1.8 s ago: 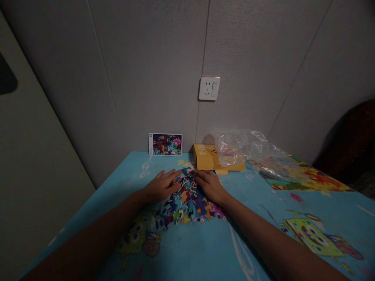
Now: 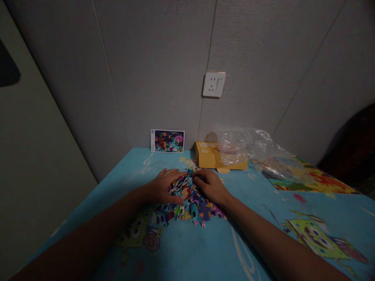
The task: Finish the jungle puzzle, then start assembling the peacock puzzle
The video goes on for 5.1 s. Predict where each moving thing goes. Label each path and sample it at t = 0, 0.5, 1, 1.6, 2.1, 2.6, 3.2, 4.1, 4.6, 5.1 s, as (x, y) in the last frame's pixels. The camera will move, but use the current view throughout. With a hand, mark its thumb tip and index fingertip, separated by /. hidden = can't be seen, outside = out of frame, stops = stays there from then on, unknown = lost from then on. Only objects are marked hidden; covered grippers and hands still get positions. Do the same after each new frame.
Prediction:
pile of colorful jigsaw puzzle pieces: (187, 198) (188, 199) (187, 199) (187, 200) (186, 199) (184, 195) (184, 188) (182, 186) stops
left hand: (183, 205)/(186, 174) (183, 203)/(186, 174) (183, 202)/(186, 175) (182, 191)/(186, 175) (183, 200)/(188, 174) (184, 207)/(184, 174) (181, 200)/(185, 174) (182, 198)/(188, 175) stops
right hand: (195, 179)/(191, 175) (197, 175)/(194, 173) (194, 179)/(192, 173) (194, 178)/(193, 177) (195, 179)/(194, 177) (186, 198)/(188, 174) (188, 189)/(188, 172) (187, 196)/(183, 181) (191, 193)/(185, 174) (189, 188)/(185, 176)

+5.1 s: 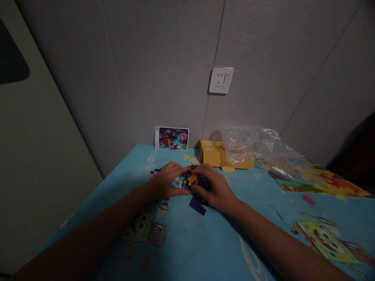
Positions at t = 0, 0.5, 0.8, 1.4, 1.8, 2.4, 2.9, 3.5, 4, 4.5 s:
left hand: (188, 194)/(191, 170) (178, 168)/(181, 169) (180, 175)/(179, 172) (185, 188)/(185, 176) (181, 179)/(180, 179) (184, 193)/(183, 181) (186, 191)/(192, 176) (185, 186)/(194, 166) (182, 183)/(192, 164) (183, 189)/(184, 177)
right hand: (194, 186)/(190, 173) (198, 180)/(195, 173) (198, 183)/(196, 178) (197, 182)/(194, 176) (199, 179)/(194, 173) (191, 192)/(187, 179) (191, 191)/(188, 169) (193, 186)/(192, 165) (194, 186)/(192, 169) (192, 195)/(187, 177)

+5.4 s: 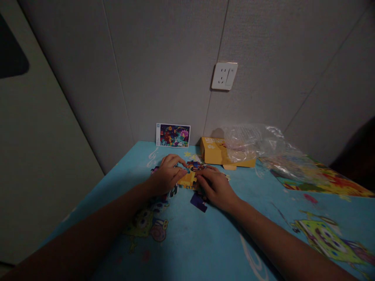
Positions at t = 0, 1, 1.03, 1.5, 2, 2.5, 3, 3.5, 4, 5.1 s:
left hand: (185, 170)/(185, 176) (189, 181)/(191, 168) (189, 181)/(190, 169) (189, 182)/(191, 160) (185, 171)/(191, 161) (176, 167)/(189, 155) (177, 167)/(190, 155) (182, 171)/(196, 162) (186, 178)/(194, 165) (182, 174)/(190, 166)
right hand: (199, 177)/(194, 180) (199, 179)/(196, 170) (198, 179)/(196, 171) (199, 177)/(197, 177) (196, 182)/(192, 178) (201, 182)/(199, 169) (202, 179)/(198, 170) (198, 176)/(196, 169) (198, 179)/(195, 171) (192, 192)/(187, 184)

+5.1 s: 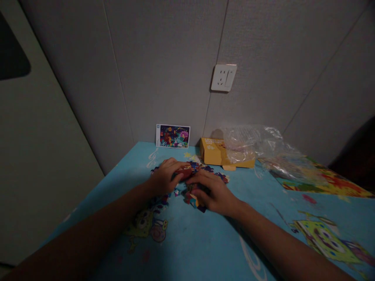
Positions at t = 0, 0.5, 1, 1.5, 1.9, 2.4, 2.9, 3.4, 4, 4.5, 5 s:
left hand: (181, 175)/(190, 166) (182, 176)/(191, 171) (176, 165)/(179, 166) (174, 169)/(182, 167) (188, 179)/(187, 180) (173, 163)/(174, 165) (175, 161)/(174, 160) (182, 177)/(184, 165) (183, 179)/(187, 167) (183, 179)/(186, 169) (183, 179)/(186, 171)
right hand: (192, 192)/(187, 185) (193, 188)/(191, 173) (192, 190)/(190, 176) (201, 171)/(198, 175) (197, 178)/(194, 178) (192, 188)/(190, 170) (191, 190)/(189, 183) (193, 191)/(187, 181) (202, 178)/(203, 168) (203, 176)/(204, 170) (209, 173)/(203, 169)

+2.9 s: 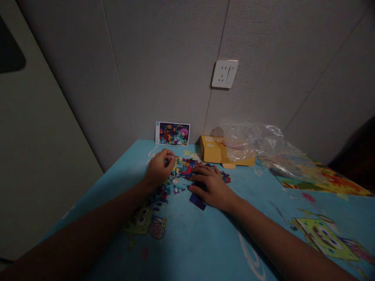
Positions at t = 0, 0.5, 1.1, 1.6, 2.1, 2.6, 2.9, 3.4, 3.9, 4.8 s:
pile of colorful jigsaw puzzle pieces: (185, 174) (186, 175) (188, 175) (189, 175) (190, 176) stops
left hand: (174, 159)/(174, 158) (182, 175)/(184, 163) (183, 177)/(187, 165) (182, 176)/(186, 167) (183, 176)/(186, 169) stops
right hand: (190, 188)/(188, 181) (192, 189)/(187, 179) (201, 176)/(202, 166) (202, 174)/(203, 168) (208, 171)/(203, 167) (205, 172)/(203, 167) (210, 167)/(207, 166) (211, 186)/(210, 173) (213, 185)/(211, 176) (212, 184)/(211, 171)

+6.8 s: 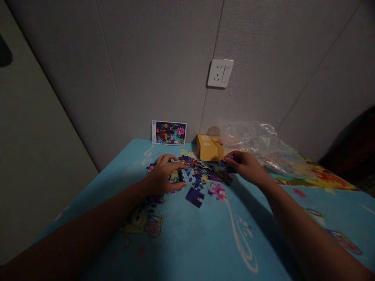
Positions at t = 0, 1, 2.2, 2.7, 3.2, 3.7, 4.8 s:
left hand: (182, 184)/(186, 170) (182, 183)/(186, 169) (183, 179)/(189, 171) (182, 185)/(181, 163) (179, 176)/(176, 167) (182, 173)/(178, 169) (183, 175)/(189, 174)
right hand: (224, 159)/(224, 162) (212, 159)/(210, 161) (201, 175)/(196, 162) (210, 168)/(208, 163) (209, 169)/(206, 165) (200, 171)/(198, 165) (194, 178)/(188, 177)

